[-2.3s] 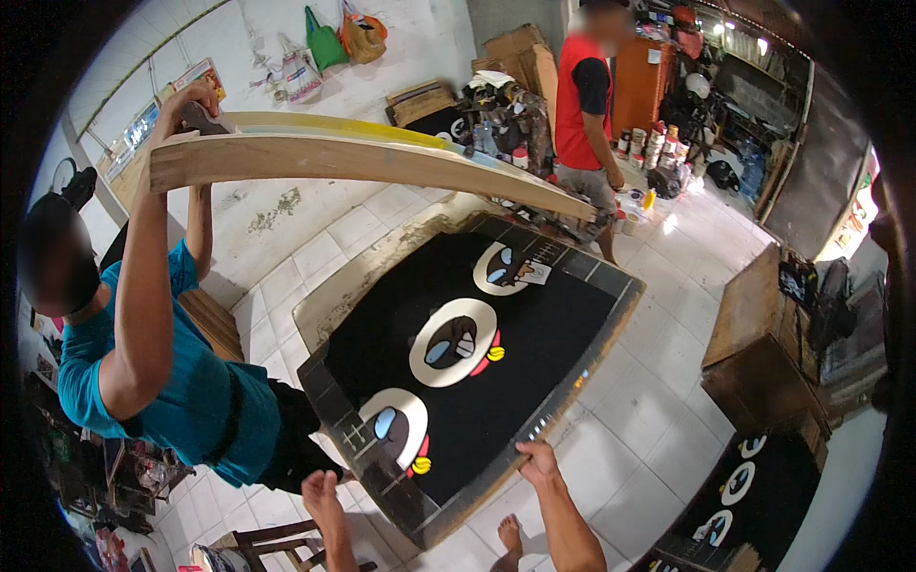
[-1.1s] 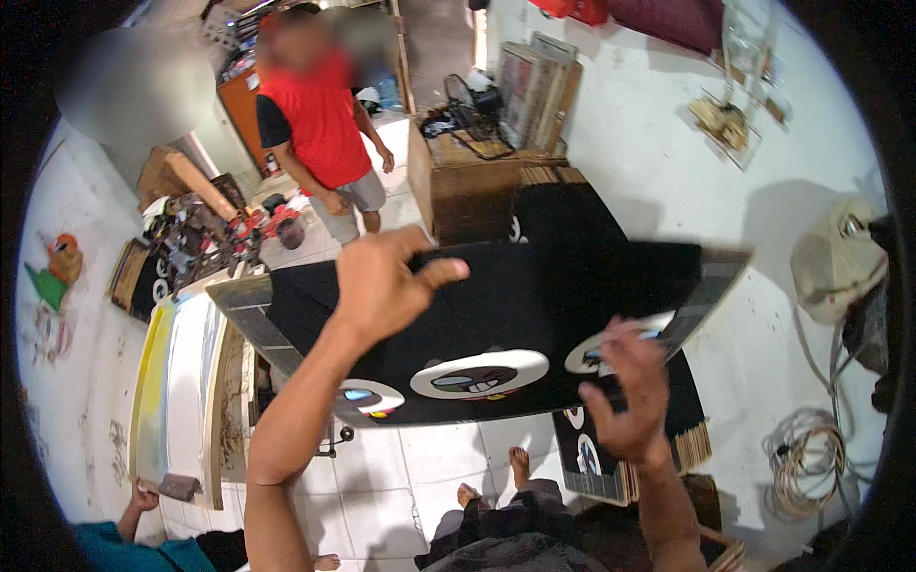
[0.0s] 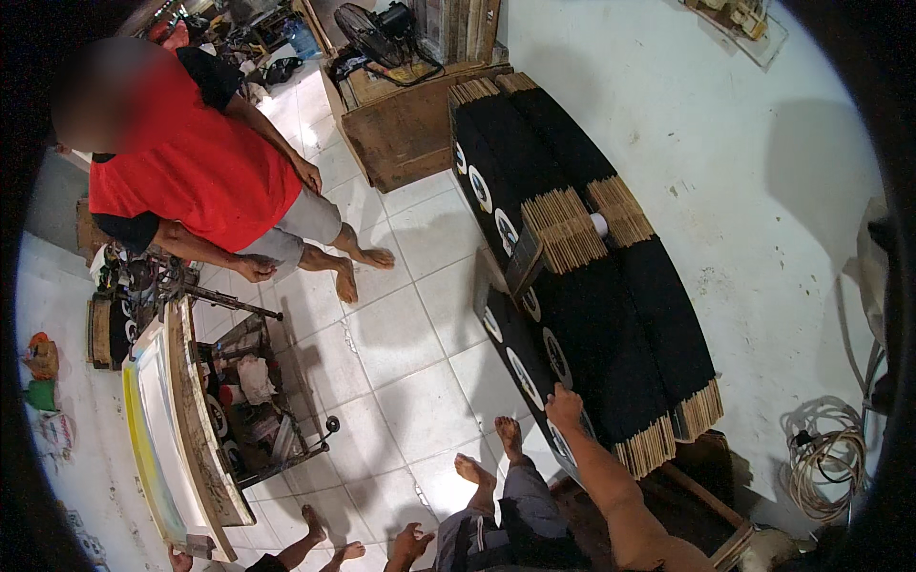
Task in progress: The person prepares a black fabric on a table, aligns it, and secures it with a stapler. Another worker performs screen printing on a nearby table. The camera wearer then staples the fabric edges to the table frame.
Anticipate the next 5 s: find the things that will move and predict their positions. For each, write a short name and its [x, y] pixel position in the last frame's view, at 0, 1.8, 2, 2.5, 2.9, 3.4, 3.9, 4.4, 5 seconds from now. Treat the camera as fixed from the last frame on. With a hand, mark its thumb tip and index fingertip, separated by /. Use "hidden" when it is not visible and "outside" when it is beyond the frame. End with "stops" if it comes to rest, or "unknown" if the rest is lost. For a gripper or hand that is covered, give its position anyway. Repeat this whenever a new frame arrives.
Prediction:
board with cartoon-printed black fabric: [527, 375] [521, 330] hidden hidden hidden hidden hidden hidden hidden
left hand: [435, 535]/[417, 525] [451, 526]/[440, 527] [467, 524]/[470, 526] [478, 563]/[488, 557] [517, 533]/[522, 528] outside outside outside outside
right hand: [549, 397]/[556, 391] [495, 411]/[494, 399] [439, 418]/[430, 408] [390, 529]/[385, 526] outside outside outside outside outside

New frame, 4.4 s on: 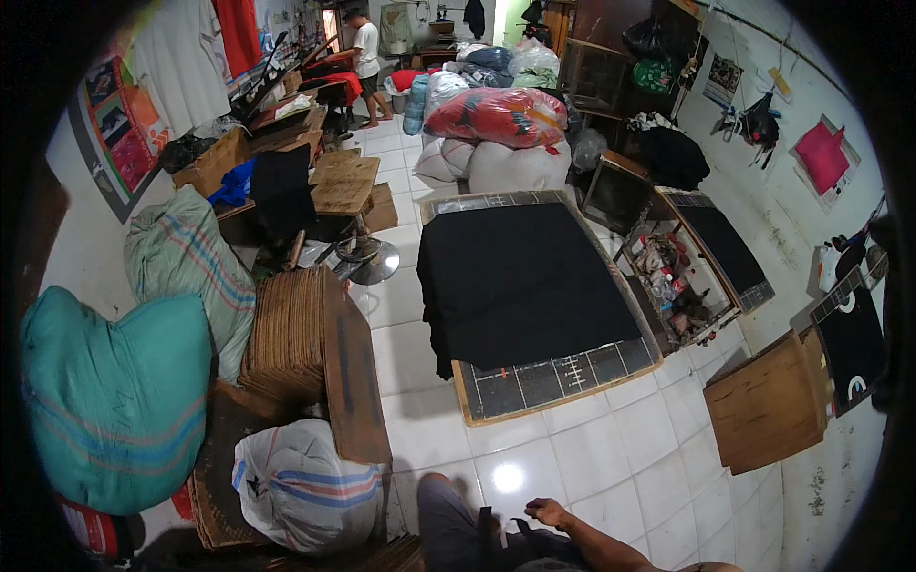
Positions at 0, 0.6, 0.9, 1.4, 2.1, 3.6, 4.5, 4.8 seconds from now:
plain black fabric sheet: [518, 283] [518, 283] [518, 283] [518, 265] [521, 274] [532, 277] [533, 273] [540, 277]
left hand: [404, 526]/[408, 527] [356, 355]/[354, 354] [410, 309]/[413, 305] [409, 240]/[412, 240] [440, 270]/[442, 272] [471, 295]/[473, 298] [547, 259]/[549, 258] [546, 299]/[554, 298]
right hand: [522, 511]/[525, 508] [447, 373]/[442, 377] [505, 377]/[502, 380] [481, 310]/[484, 314] [450, 343]/[453, 349] [492, 375]/[497, 381] [540, 370]/[546, 377] [543, 378]/[547, 387]

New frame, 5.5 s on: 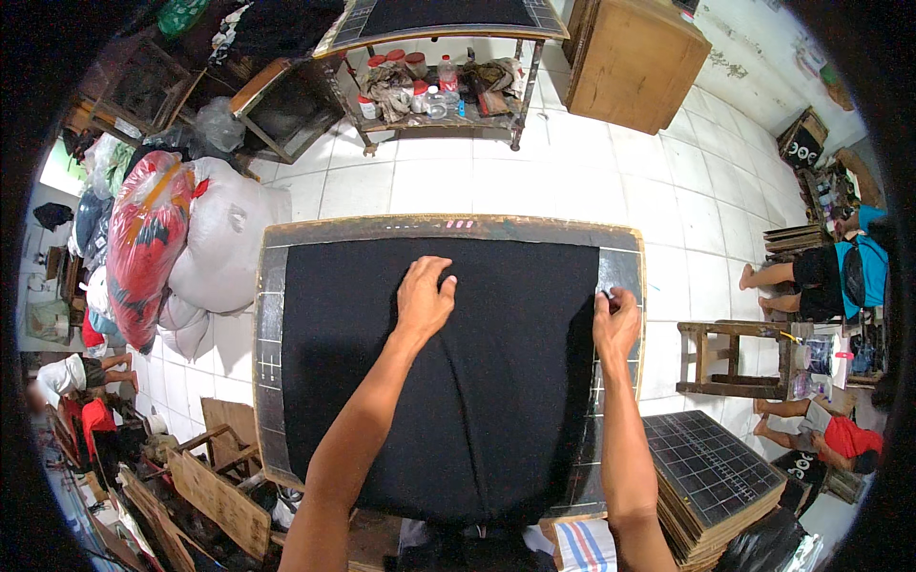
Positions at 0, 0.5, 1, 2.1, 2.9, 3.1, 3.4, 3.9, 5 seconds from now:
left hand: [452, 279]/[447, 263] [505, 300]/[501, 286] [491, 496]/[472, 508] [490, 507]/[476, 513] [495, 248]/[496, 242] [500, 243]/[499, 240] [469, 249]/[453, 225] [520, 290]/[475, 245] [547, 456]/[545, 443]
right hand: [601, 296]/[610, 295] [596, 273]/[606, 272] [574, 455]/[583, 453] [580, 453]/[588, 453] [598, 254]/[602, 247] [603, 249]/[607, 246] [600, 250]/[605, 245] [595, 256]/[601, 250] [519, 323]/[523, 298]

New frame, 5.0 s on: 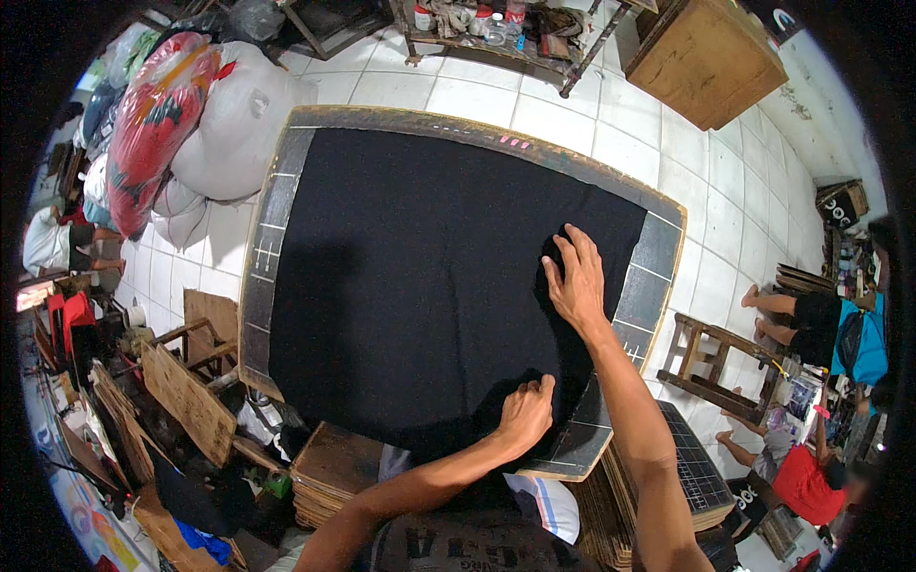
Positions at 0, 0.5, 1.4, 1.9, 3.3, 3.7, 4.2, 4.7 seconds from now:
plain black fabric sheet: [447, 286] [449, 294] [439, 298] [431, 306] [443, 303] [446, 302] [470, 291] [471, 281]
left hand: [541, 405]/[542, 391] [534, 403]/[537, 389] [419, 419]/[407, 418] [415, 410]/[406, 404] [416, 435]/[418, 443] [438, 410]/[431, 412] [588, 206]/[592, 184] [578, 187]/[571, 182]
right hand: [548, 260]/[559, 235] [541, 283]/[560, 250] [518, 320]/[525, 298] [521, 320]/[525, 297] [550, 439]/[553, 441] [555, 407]/[577, 400] [603, 276]/[620, 272] [616, 262]/[631, 256]

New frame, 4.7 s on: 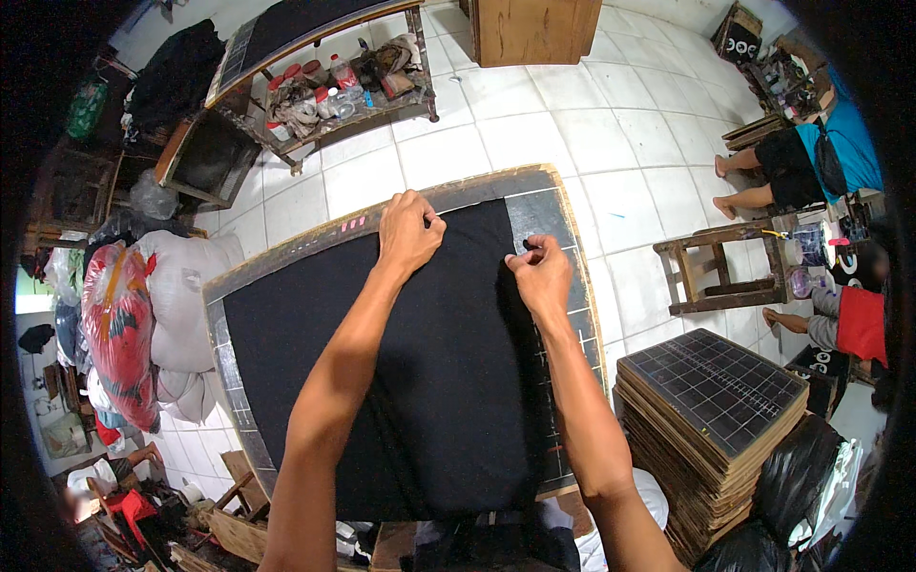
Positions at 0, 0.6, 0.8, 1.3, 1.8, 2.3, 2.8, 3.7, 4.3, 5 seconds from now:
left hand: [435, 220]/[427, 219] [439, 221]/[429, 205] [467, 271]/[450, 226] [454, 221]/[444, 217] [469, 247]/[463, 209] [430, 229]/[421, 212] [428, 222]/[423, 213] [490, 204]/[501, 182] [488, 239]/[488, 206] [484, 242]/[490, 206]
right hand: [515, 262]/[530, 245] [515, 258]/[527, 245] [511, 246]/[525, 231] [510, 240]/[523, 221] [514, 240]/[524, 222] [508, 243]/[520, 226] [512, 243]/[524, 225] [512, 242]/[530, 224] [510, 239]/[524, 218] [506, 226]/[521, 205]

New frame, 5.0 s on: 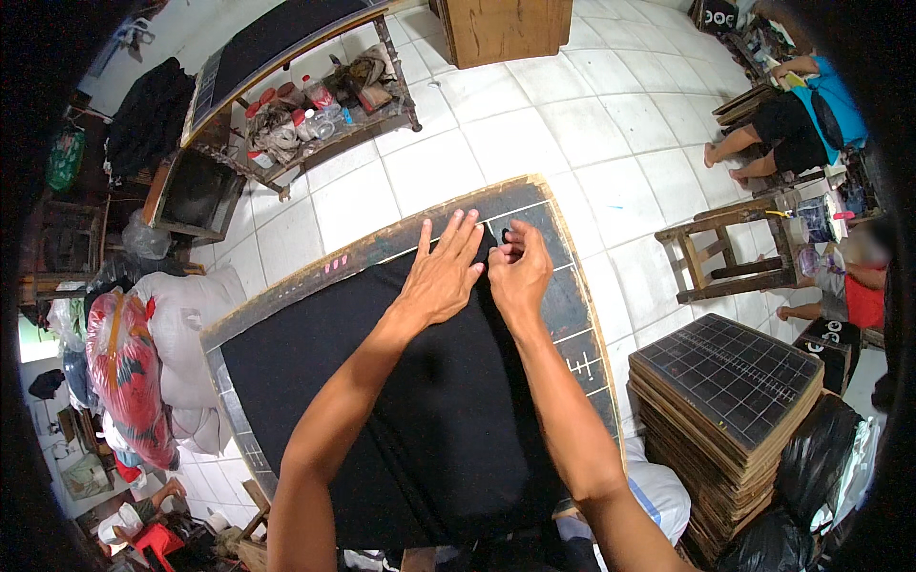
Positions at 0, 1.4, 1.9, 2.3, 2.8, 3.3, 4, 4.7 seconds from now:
left hand: [475, 266]/[477, 226] [487, 292]/[481, 224] [489, 293]/[482, 226] [482, 231]/[483, 222] [478, 227]/[483, 210] [486, 253]/[487, 220] unknown
right hand: [497, 248]/[510, 223] [494, 262]/[508, 234] [494, 268]/[509, 247] [495, 257]/[507, 236] [496, 254]/[506, 236] [493, 259]/[507, 235] [505, 307]/[521, 285] [503, 295]/[520, 271]

